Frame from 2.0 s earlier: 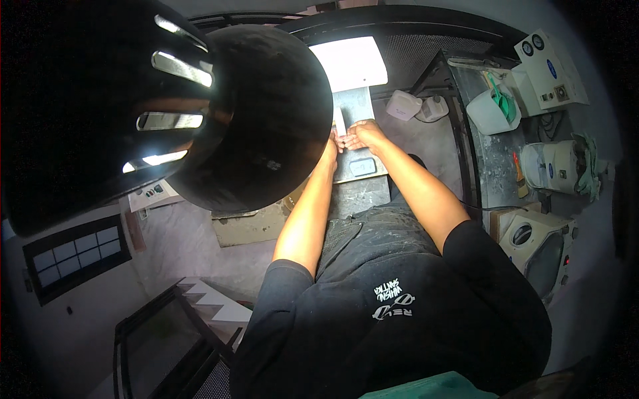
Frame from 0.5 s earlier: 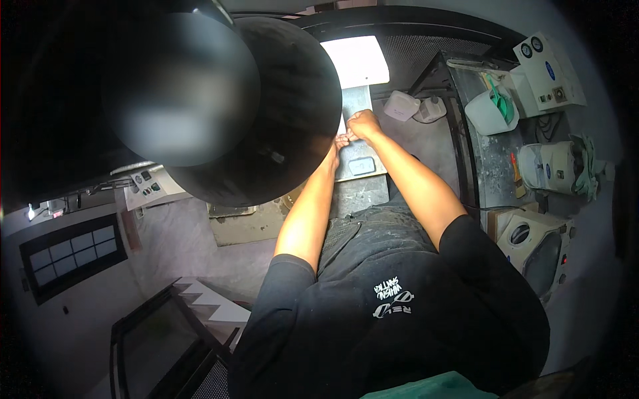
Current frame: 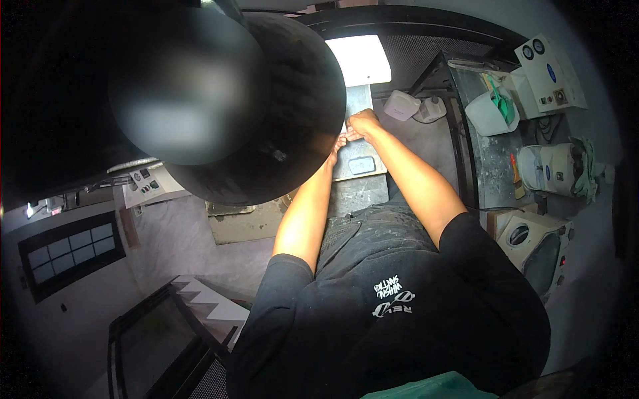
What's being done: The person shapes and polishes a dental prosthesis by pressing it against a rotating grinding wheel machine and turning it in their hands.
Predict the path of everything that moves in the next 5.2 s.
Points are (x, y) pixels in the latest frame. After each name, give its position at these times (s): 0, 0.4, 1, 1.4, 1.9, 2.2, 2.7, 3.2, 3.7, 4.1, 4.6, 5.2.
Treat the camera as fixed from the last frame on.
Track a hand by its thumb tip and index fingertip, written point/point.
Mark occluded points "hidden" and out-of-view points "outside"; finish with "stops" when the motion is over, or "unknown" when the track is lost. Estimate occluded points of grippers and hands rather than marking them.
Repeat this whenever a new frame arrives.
pink translucent dental prosthesis: (344, 134) (345, 133) (346, 135) (344, 134) (343, 135) (342, 135) (341, 135) (341, 136) (341, 135) (340, 135) (339, 135) (341, 153)
left hand: (331, 132)/(337, 130) (333, 132)/(339, 131) (336, 136)/(342, 132) (333, 132)/(338, 129) (332, 134)/(339, 131) (330, 131)/(338, 130) (328, 132)/(336, 131) (329, 133)/(336, 131) (330, 130)/(335, 130) (330, 129)/(336, 129) (329, 129)/(336, 131) (328, 155)/(333, 151)
right hand: (348, 121)/(347, 125) (349, 120)/(349, 125) (351, 125)/(350, 128) (350, 121)/(346, 124) (348, 122)/(347, 125) (350, 122)/(346, 128) (348, 123)/(344, 128) (348, 124)/(346, 127) (348, 125)/(345, 128) (349, 125)/(343, 130) (349, 126)/(343, 131) (356, 140)/(350, 141)

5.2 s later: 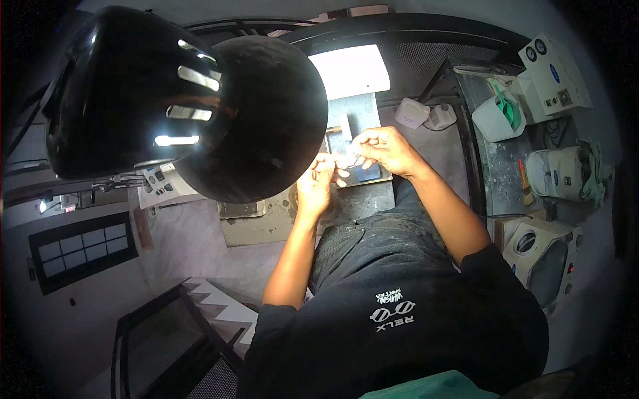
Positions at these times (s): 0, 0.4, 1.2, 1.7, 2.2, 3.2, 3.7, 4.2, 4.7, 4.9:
pink translucent dental prosthesis: (344, 160) (342, 163) (346, 175) (348, 177) (348, 169) (347, 146) (351, 143) (352, 141) (351, 142) (348, 145)
left hand: (332, 161)/(337, 158) (327, 166)/(330, 159) (324, 173)/(329, 165) (338, 184)/(332, 170) (337, 173)/(334, 163) (340, 141)/(340, 139) (342, 142)/(346, 139) (345, 142)/(349, 137) (344, 140)/(345, 137) (340, 140)/(338, 138)
right hand: (358, 147)/(354, 148) (356, 151)/(350, 153) (363, 167)/(357, 166) (361, 171)/(357, 173) (357, 165)/(351, 168) (352, 136)/(351, 138) (355, 131)/(356, 136) (355, 127)/(356, 129) (355, 130)/(356, 134) (355, 134)/(353, 139)

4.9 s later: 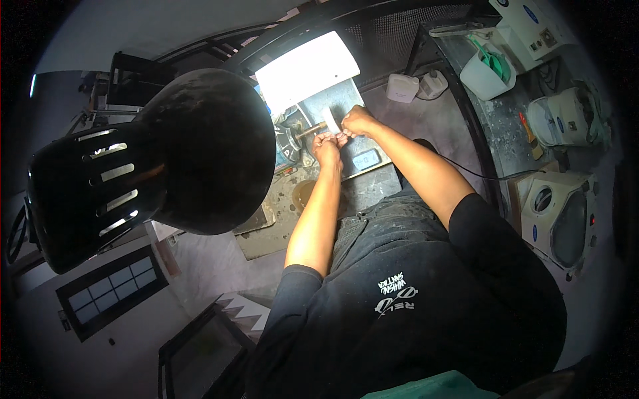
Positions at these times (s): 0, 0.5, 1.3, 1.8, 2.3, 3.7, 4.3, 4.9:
pink translucent dental prosthesis: (340, 137) (338, 137) (338, 136) (337, 136) (337, 136) (336, 137) (313, 165) (309, 195)
left hand: (331, 134)/(329, 132) (332, 140)/(330, 139) (331, 139)/(332, 139) (329, 139)/(330, 138) (329, 140)/(330, 137) (328, 141)/(328, 139) (305, 179)/(305, 173) (295, 205)/(275, 200)
right hand: (344, 124)/(344, 129) (346, 136)/(343, 135) (346, 134)/(344, 135) (345, 134)/(344, 136) (345, 134)/(348, 138) (343, 138)/(342, 135) (363, 169)/(360, 153) (359, 165)/(361, 154)

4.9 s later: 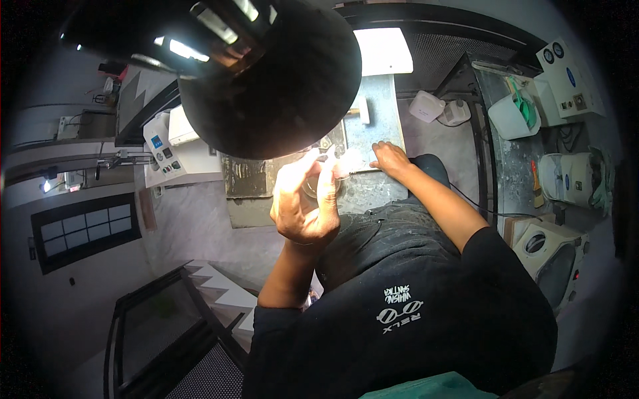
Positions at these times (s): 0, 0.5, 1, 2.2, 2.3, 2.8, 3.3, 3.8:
pink translucent dental prosthesis: (346, 162) (343, 170) (345, 148) (355, 145) (355, 146) (357, 144) (356, 143) (360, 138)
blue polishing compound block: (371, 158) (380, 147) (379, 137) (366, 133) stops
left hand: (327, 169)/(311, 155) (324, 174)/(313, 157) (340, 145)/(342, 139) (352, 142)/(355, 141) (352, 142)/(355, 142) (355, 141)/(357, 139) stops
right hand: (374, 162)/(378, 153) (377, 150)/(384, 142) (372, 144)/(383, 133) (359, 140)/(375, 128) (358, 141)/(374, 129) (358, 139)/(374, 127) stops

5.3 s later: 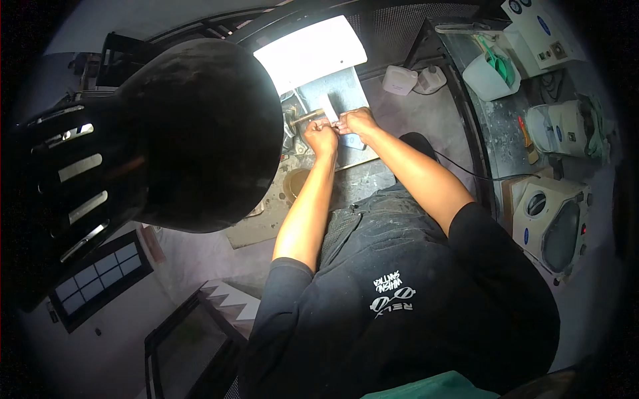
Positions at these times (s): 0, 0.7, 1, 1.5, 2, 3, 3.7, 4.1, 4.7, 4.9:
left hand: (325, 118)/(329, 121) (324, 122)/(327, 126) (323, 122)/(327, 126) (323, 121)/(327, 124) (325, 133)/(326, 134) (335, 135)/(334, 136) (327, 121)/(328, 120) (326, 122)/(328, 119) (326, 123)/(327, 124) (327, 130)/(328, 132)
right hand: (342, 115)/(338, 117) (342, 120)/(334, 124) (344, 119)/(335, 123) (341, 117)/(336, 121) (336, 127)/(331, 126) (338, 123)/(334, 126) (339, 115)/(338, 116) (341, 113)/(337, 118) (340, 120)/(335, 123) (338, 124)/(334, 125)

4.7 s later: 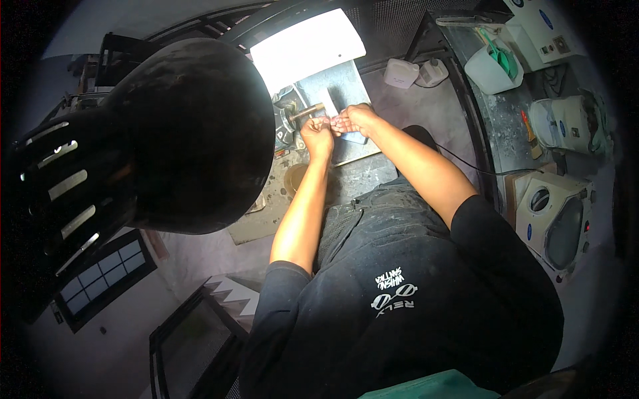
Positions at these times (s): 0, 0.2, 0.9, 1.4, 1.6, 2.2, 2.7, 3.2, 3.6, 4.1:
pink translucent dental prosthesis: (332, 123) (334, 123) (335, 123) (337, 122) (335, 120) (318, 138) (318, 153) (320, 155) stops
left hand: (327, 118)/(328, 118) (327, 125)/(328, 126) (327, 124)/(328, 124) (328, 117)/(329, 118) (327, 117)/(327, 116) (307, 147)/(305, 138) (305, 164)/(303, 157) (304, 165)/(299, 154) (303, 154)/(304, 144) (301, 157)/(308, 152)
right hand: (341, 114)/(335, 117) (339, 118)/(334, 120) (340, 119)/(337, 117) (342, 113)/(338, 115) (342, 112)/(338, 113) (334, 131)/(322, 129) (334, 146)/(323, 145) (339, 146)/(329, 143) (338, 147)/(331, 144) (341, 147)/(334, 145)

